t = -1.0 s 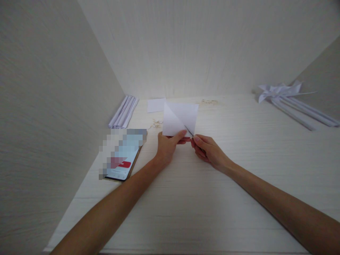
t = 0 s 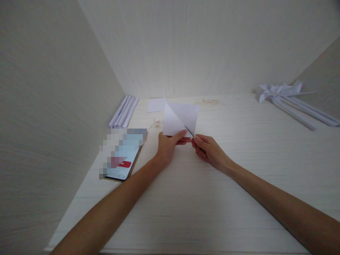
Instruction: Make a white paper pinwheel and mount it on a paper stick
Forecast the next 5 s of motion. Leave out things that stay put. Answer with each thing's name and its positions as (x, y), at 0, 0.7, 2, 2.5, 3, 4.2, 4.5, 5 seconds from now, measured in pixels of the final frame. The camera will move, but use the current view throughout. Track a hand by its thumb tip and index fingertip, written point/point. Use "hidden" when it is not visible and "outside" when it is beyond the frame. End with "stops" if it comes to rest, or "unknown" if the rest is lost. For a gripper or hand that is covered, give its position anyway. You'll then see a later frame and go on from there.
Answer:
creased white paper square: (181, 120) (182, 120) (183, 120) (174, 118) (182, 121) (187, 129) stops
small metal thread snips: (194, 137) (194, 137) (194, 137) (192, 138) (206, 133) (217, 126) stops
left hand: (188, 131)/(185, 133) (189, 132)/(187, 133) (189, 132)/(187, 134) (182, 127)/(180, 128) (188, 131)/(186, 132) (190, 136)/(186, 136) (191, 137)/(188, 142) (189, 136)/(188, 143)
right hand: (191, 136)/(195, 147) (191, 135)/(194, 146) (191, 135)/(195, 147) (191, 137)/(193, 147) (191, 139)/(194, 137) (203, 130)/(204, 133) (204, 131)/(203, 133) (205, 130)/(206, 136)

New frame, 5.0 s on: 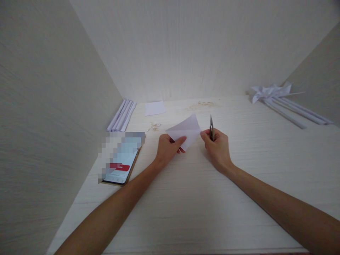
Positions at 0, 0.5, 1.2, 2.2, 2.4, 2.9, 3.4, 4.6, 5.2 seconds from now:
creased white paper square: (185, 132) (176, 123) (169, 118) (172, 119) stops
small metal thread snips: (211, 128) (214, 125) (190, 143) stops
left hand: (187, 138)/(185, 145) (178, 130)/(178, 134) (175, 127)/(177, 133) (178, 128)/(179, 130) stops
right hand: (201, 132)/(202, 137) (205, 128)/(204, 131) (189, 138)/(186, 148) (187, 140)/(186, 150) (187, 140)/(187, 150) (187, 141)/(186, 150) (187, 141)/(188, 150) stops

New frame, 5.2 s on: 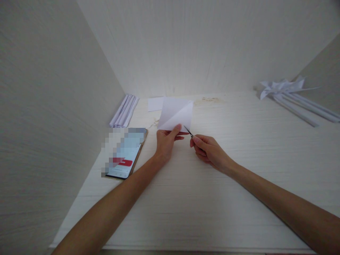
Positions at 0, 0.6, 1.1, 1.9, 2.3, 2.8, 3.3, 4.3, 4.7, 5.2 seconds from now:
creased white paper square: (176, 115) (176, 115) (178, 116) (179, 116) (179, 116) (179, 116) (181, 118) (183, 119) stops

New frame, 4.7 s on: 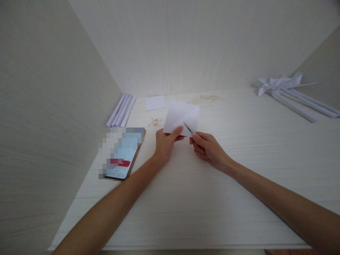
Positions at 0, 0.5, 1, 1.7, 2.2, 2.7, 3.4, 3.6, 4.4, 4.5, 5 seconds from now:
creased white paper square: (182, 118) (183, 118) (183, 118) (166, 108) (169, 112) (172, 113) stops
left hand: (185, 127)/(181, 128) (184, 127)/(182, 128) (180, 124)/(178, 123) (170, 119)/(169, 124) (176, 121)/(177, 124) (179, 122)/(181, 127) stops

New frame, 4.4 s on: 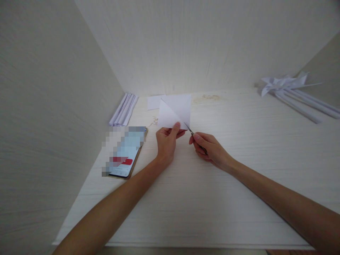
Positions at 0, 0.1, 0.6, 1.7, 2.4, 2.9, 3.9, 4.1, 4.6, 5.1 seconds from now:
creased white paper square: (175, 112) (175, 112) (175, 112) (176, 112) (176, 113) (177, 114) (180, 115) stops
left hand: (181, 122)/(183, 126) (180, 121)/(183, 126) (181, 122)/(183, 126) (182, 122)/(183, 127) (184, 123)/(184, 125) (185, 125)/(184, 125) (188, 126)/(187, 128) (188, 127)/(188, 128) stops

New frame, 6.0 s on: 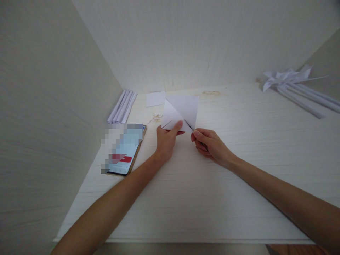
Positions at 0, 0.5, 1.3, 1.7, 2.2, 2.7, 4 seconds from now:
small metal thread snips: (193, 130) (193, 129) (193, 129) (194, 130) (194, 130) (193, 129) (207, 126)
left hand: (183, 121)/(180, 120) (184, 122)/(181, 121) (186, 123)/(182, 122) (187, 123)/(183, 122) (187, 123)/(183, 122) (185, 123)/(182, 122) (189, 124)/(186, 128)

